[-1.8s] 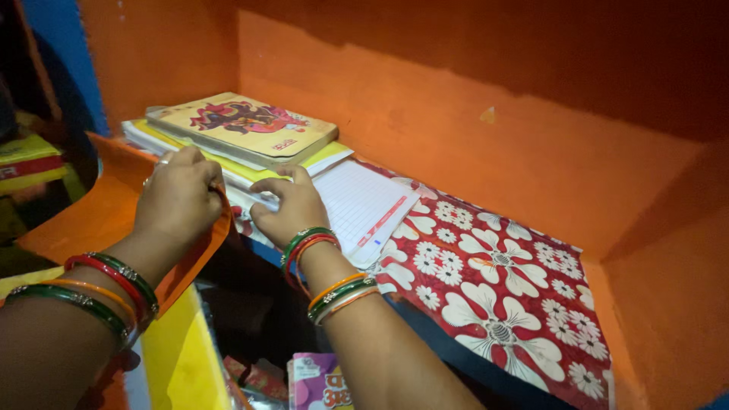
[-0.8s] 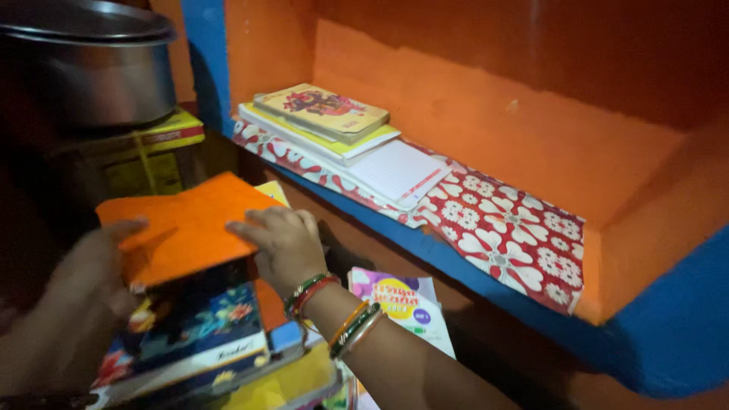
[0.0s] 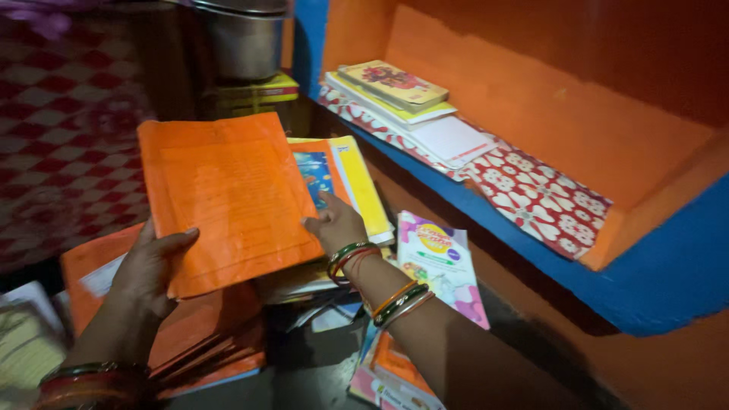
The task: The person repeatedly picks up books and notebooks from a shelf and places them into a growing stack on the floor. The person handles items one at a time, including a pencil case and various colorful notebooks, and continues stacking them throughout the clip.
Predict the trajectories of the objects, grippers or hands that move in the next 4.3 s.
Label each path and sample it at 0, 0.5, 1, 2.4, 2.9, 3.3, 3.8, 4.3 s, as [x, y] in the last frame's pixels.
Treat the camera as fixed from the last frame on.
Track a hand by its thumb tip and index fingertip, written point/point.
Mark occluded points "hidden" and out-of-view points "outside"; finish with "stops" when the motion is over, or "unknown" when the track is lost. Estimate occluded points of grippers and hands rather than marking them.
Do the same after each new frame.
orange-covered notebook: [228, 199] [130, 291] [139, 301] [131, 283] hidden hidden hidden hidden
left hand: [195, 232]/[188, 201] [73, 319]/[85, 300] [90, 336]/[70, 335] [231, 205]/[229, 194] [339, 137]/[336, 129] [386, 140]/[380, 122] [409, 138]/[398, 111] [407, 132]/[395, 106]
right hand: [306, 222]/[323, 195] [209, 300]/[207, 255] [204, 349]/[200, 316] [289, 265]/[261, 215] [384, 178]/[375, 132] [413, 160]/[408, 128] [415, 156]/[425, 135] [412, 145]/[417, 122]

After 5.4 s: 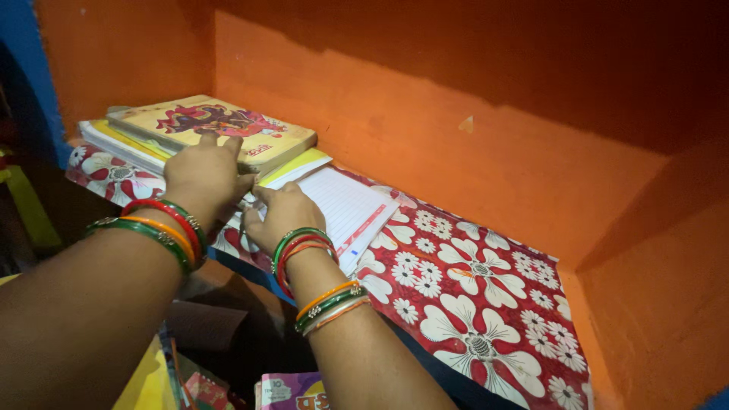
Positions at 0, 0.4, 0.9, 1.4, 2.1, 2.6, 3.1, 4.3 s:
cream book with dancer illustration: [214, 125] [213, 128] [215, 141] [216, 147] [196, 147] [170, 182] outside hidden
yellow notebook with orange motif: [273, 171] [273, 171] [224, 206] [227, 152] stops
left hand: [254, 183]/[234, 146] [245, 179]/[238, 164] [199, 193]/[185, 179] [179, 171]/[155, 177] [214, 178]/[185, 165] [147, 197]/[142, 161] outside unknown
right hand: [248, 215]/[255, 194] [253, 214]/[258, 199] [267, 180]/[289, 167] [269, 179]/[298, 166] [282, 172]/[314, 167] [322, 200]/[308, 200] [303, 286]/[286, 266] unknown

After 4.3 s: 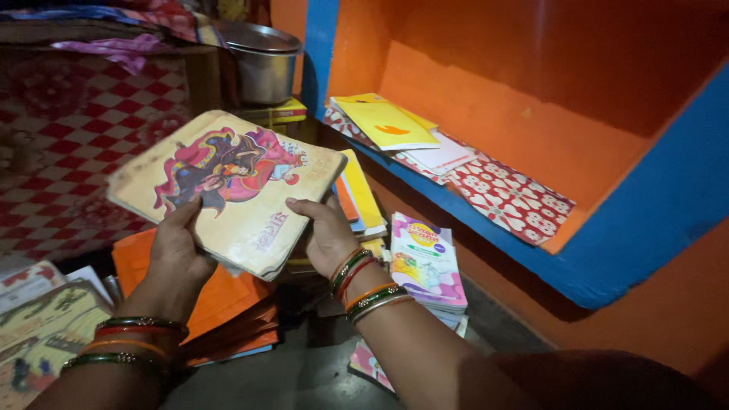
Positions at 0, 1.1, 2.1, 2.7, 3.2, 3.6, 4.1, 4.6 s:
cream book with dancer illustration: [228, 184] [81, 269] [36, 342] [33, 346] [31, 337] [33, 332] stops
left hand: [197, 197]/[212, 189] outside outside outside [50, 376]/[79, 378] [70, 373]/[78, 387] [111, 304]/[123, 310] [211, 242]/[214, 249]
right hand: [291, 202]/[297, 183] [169, 239]/[152, 244] [73, 366]/[115, 323] [83, 379]/[100, 339] [98, 366]/[91, 339] [118, 367]/[117, 340] [142, 318]/[127, 289] [235, 248]/[216, 217]

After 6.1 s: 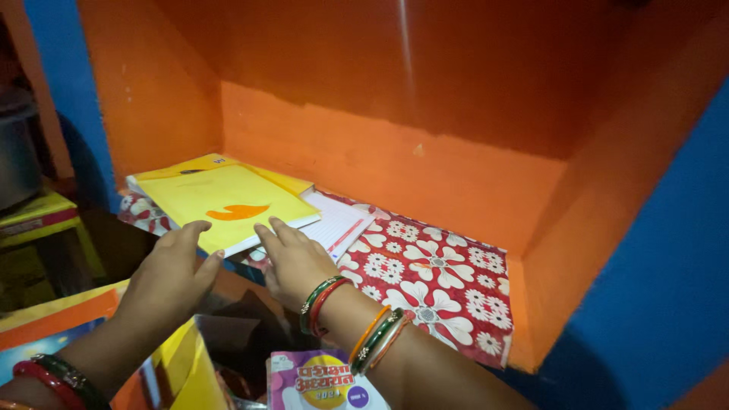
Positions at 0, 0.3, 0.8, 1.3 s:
yellow notebook with orange motif: [230, 205] [225, 205] [231, 203] [209, 209]
left hand: [219, 255]/[202, 226] [239, 249]/[211, 227] [223, 229]/[214, 230] [181, 256]/[179, 242]
right hand: [267, 266]/[260, 222] [274, 267]/[274, 224] [270, 274]/[272, 231] [262, 261]/[271, 222]

